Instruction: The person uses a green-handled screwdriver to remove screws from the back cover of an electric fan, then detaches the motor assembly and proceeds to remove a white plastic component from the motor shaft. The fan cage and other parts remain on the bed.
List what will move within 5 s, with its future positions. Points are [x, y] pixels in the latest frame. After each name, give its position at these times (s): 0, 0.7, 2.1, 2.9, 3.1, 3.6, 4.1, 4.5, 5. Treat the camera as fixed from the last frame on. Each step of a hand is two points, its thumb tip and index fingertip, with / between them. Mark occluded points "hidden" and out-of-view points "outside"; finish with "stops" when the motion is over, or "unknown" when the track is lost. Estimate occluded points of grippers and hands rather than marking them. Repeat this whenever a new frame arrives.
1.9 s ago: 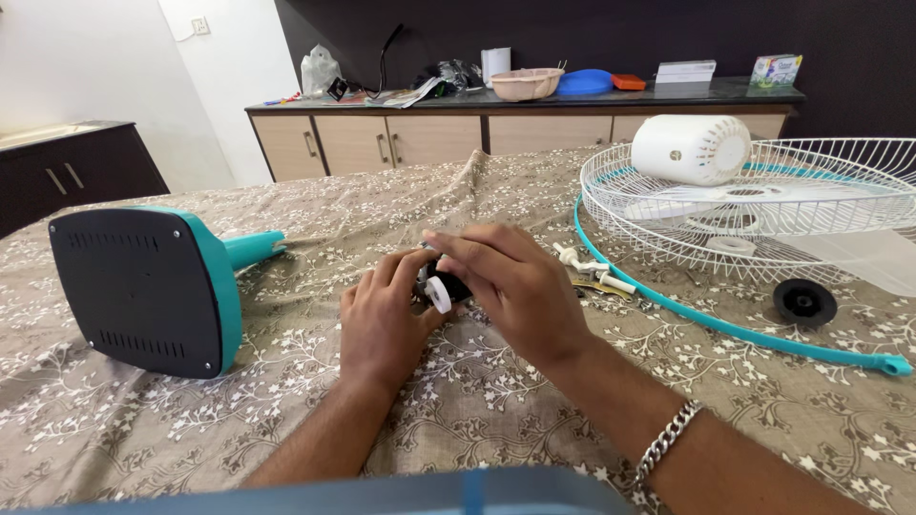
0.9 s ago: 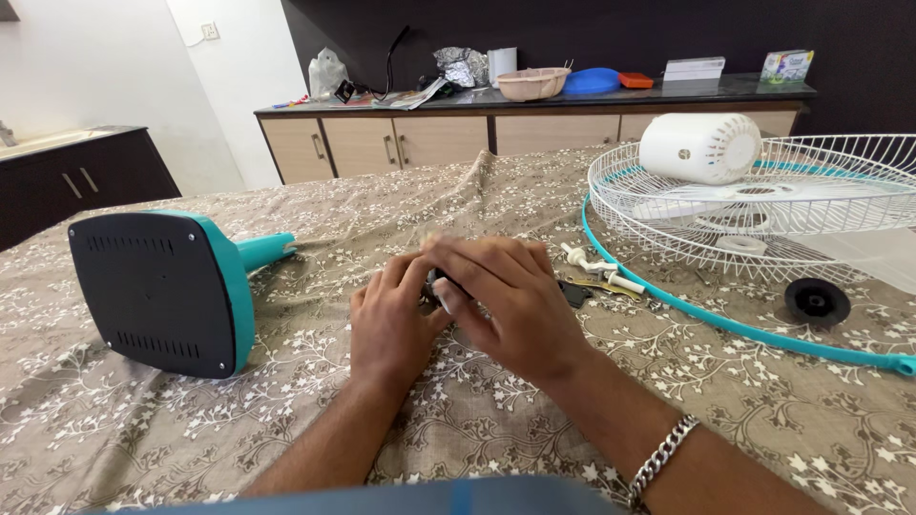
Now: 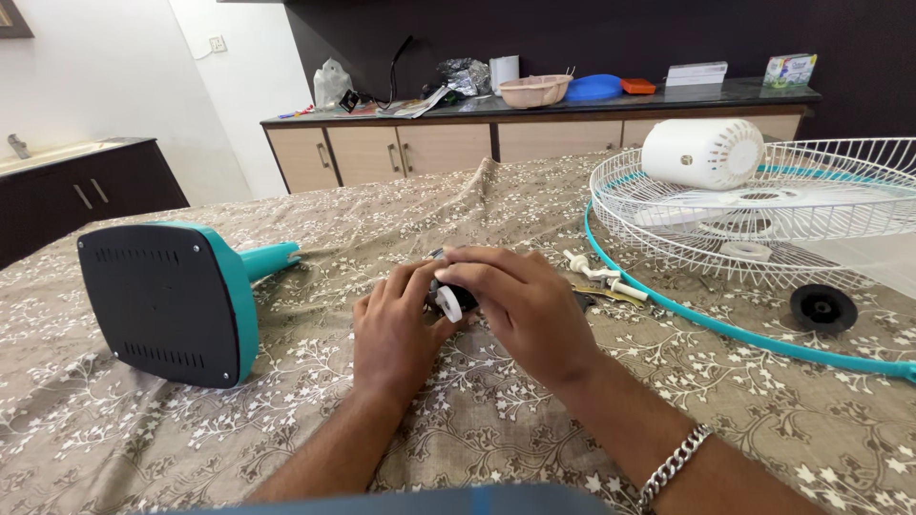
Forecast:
green-handled screwdriver: [453, 272] [451, 275] [467, 272] [473, 276] [472, 274] [474, 269] [459, 270] [447, 271] hidden
right hand: [464, 289]/[440, 262] [464, 296]/[446, 250] [457, 284]/[460, 248] [461, 289]/[471, 263] [461, 289]/[471, 262] [466, 284]/[473, 261] [452, 303]/[426, 265] [461, 292]/[440, 246] [457, 303]/[434, 262]

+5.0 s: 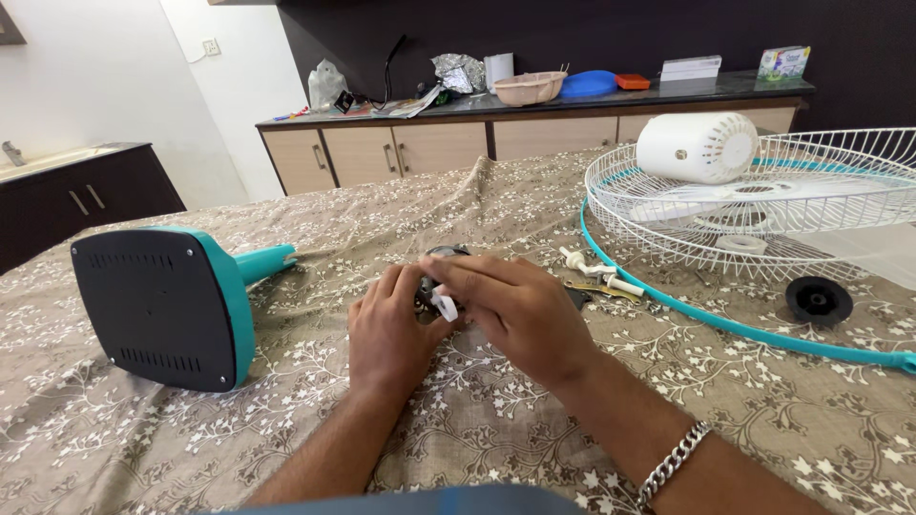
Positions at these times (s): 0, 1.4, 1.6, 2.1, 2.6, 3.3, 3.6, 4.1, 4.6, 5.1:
fan motor assembly with white crank disc: [441, 283] [443, 287] [442, 285] [440, 285] [443, 289] [461, 287] stops
green-handled screwdriver: hidden hidden hidden [443, 286] [470, 269] [506, 246] hidden hidden hidden [599, 241]
curved flat metal link: [607, 290] [607, 290] [607, 290] [607, 290] [607, 290] [597, 293] [594, 294] [591, 295] [587, 291] [569, 237]
left hand: [461, 319]/[425, 271] [461, 320]/[430, 271] [460, 321]/[428, 268] [455, 327]/[429, 278] [463, 322]/[429, 257] [479, 344]/[455, 262] [495, 341]/[467, 274] [448, 324]/[461, 278] [461, 314]/[436, 280] [438, 315]/[437, 286]
right hand: [455, 302]/[431, 261] [460, 301]/[431, 263] [451, 300]/[425, 269] [439, 301]/[430, 275] [457, 298]/[428, 269] [507, 227]/[510, 214] [587, 204]/[576, 212] [593, 296]/[591, 280] [590, 298]/[598, 293] [561, 226]/[562, 241]

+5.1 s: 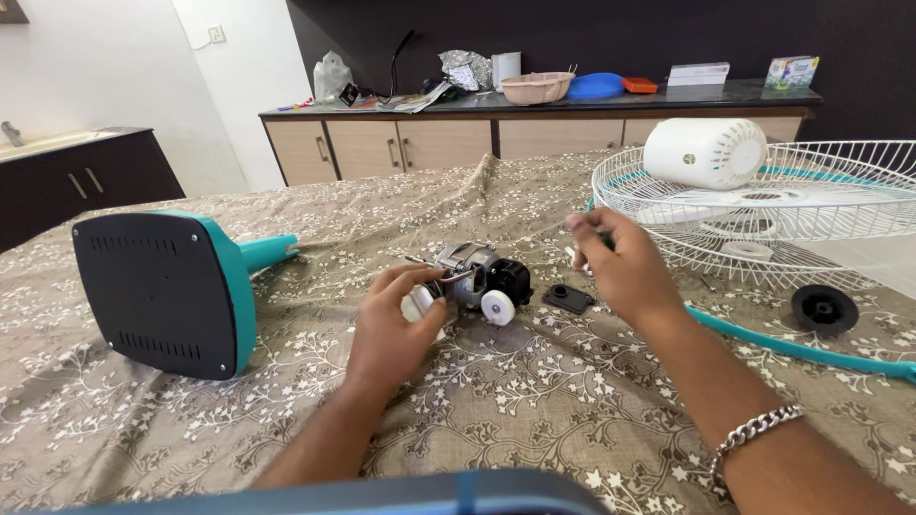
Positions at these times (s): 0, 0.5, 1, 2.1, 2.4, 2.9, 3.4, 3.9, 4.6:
fan motor assembly with white crank disc: [472, 280] [467, 283] [477, 277] [504, 272] [499, 273] [485, 278] [489, 281] [489, 277] [483, 277]
green-handled screwdriver: [605, 239] [537, 307] [560, 285] [559, 282] [546, 292] [547, 275] [544, 279] [542, 273] [555, 272]
curved flat metal link: [577, 233] [468, 320] [495, 308] [526, 303] [502, 279] [480, 300] [480, 308] [483, 313] [496, 290]
left hand: [442, 308]/[441, 279] [443, 325]/[443, 274] [474, 332]/[468, 290] [514, 313]/[498, 301] [507, 302]/[504, 286] [482, 311]/[463, 305] [471, 312]/[468, 307] [498, 309]/[477, 278] [493, 298]/[483, 284]
right hand: [568, 222]/[568, 237] [509, 316]/[499, 315] [521, 298]/[537, 292] [520, 306]/[536, 285] [519, 296]/[526, 291] [515, 275]/[518, 252] [502, 276]/[504, 260] [505, 272]/[513, 257] [515, 273]/[513, 262]

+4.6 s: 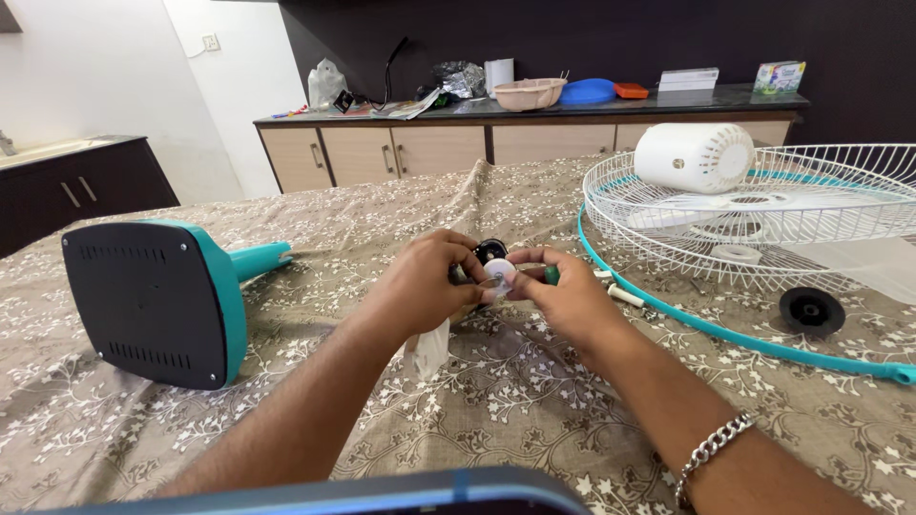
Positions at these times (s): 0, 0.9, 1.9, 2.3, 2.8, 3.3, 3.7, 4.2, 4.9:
green-handled screwdriver: [548, 275] [561, 261] [590, 276] [593, 279] [601, 285] stops
curved flat metal link: [490, 293] [478, 307] [482, 307] [483, 306] [488, 305] [487, 301] [490, 299] [489, 304] [492, 308]
left hand: [487, 301]/[477, 287] [496, 291]/[498, 235] [498, 290]/[496, 234] [501, 290]/[500, 234] [501, 284]/[500, 231] [492, 253]/[505, 235] [495, 273]/[511, 240] [501, 279]/[516, 266] [489, 247]/[503, 240]
right hand: [509, 276]/[507, 265] [515, 273]/[515, 262] [569, 296]/[590, 260] [516, 295]/[533, 282] [489, 302]/[514, 273] [508, 277]/[510, 264] [502, 293]/[527, 270] [510, 294]/[517, 275] [504, 299]/[505, 287]

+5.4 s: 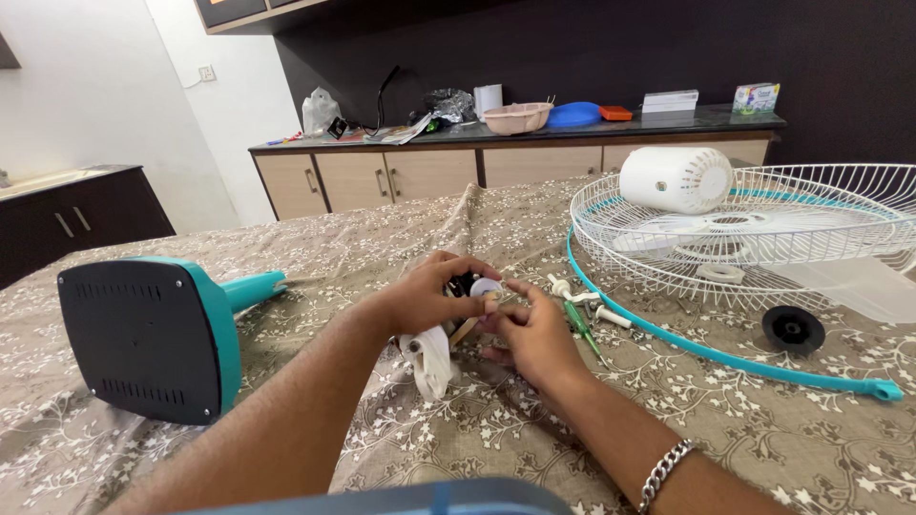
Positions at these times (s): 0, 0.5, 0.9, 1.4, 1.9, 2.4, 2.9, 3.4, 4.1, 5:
left hand: [490, 310]/[492, 280] [487, 299]/[496, 279] [490, 305]/[496, 278] [492, 301]/[495, 276] [500, 303]/[502, 283] [494, 306]/[499, 289] [485, 290]/[489, 277] stops
right hand: [489, 310]/[502, 281] [486, 310]/[500, 296] [484, 308]/[493, 296] [489, 313]/[493, 300] [510, 305]/[510, 299] [587, 334]/[599, 333] [606, 324]/[598, 318] [611, 334]/[613, 332] [607, 330]/[617, 332] [517, 272]/[514, 277]

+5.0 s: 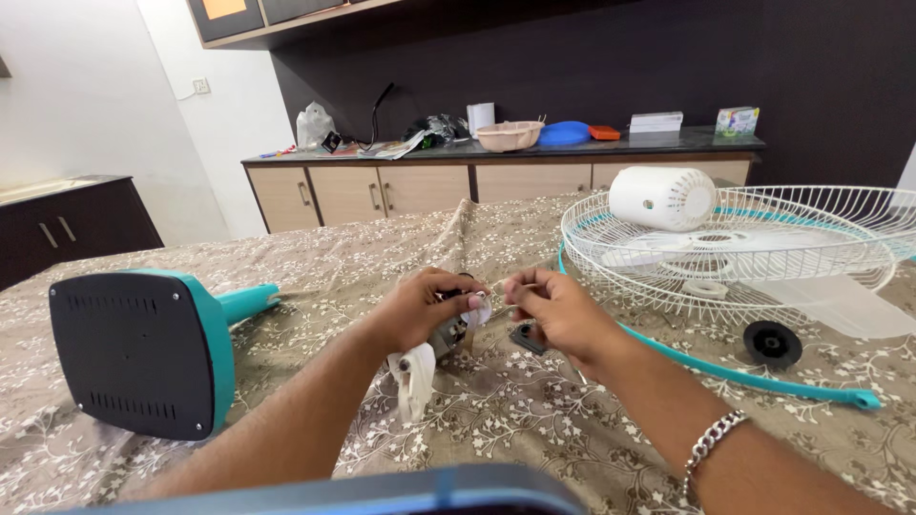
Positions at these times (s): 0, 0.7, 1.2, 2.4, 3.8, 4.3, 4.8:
curved flat metal link: [472, 326] [472, 331] [477, 333] [489, 343] [453, 350] [451, 340] [454, 339]
left hand: [478, 303]/[482, 291] [477, 303]/[480, 291] [486, 309]/[487, 300] [497, 318]/[485, 301] [459, 289]/[457, 281] [459, 293]/[467, 282] [458, 293]/[476, 293]
right hand: [511, 287]/[508, 292] [493, 299]/[486, 302] [496, 302]/[489, 299] [502, 307]/[494, 303] [484, 325]/[477, 323] [483, 308]/[477, 307] [483, 311]/[476, 306]

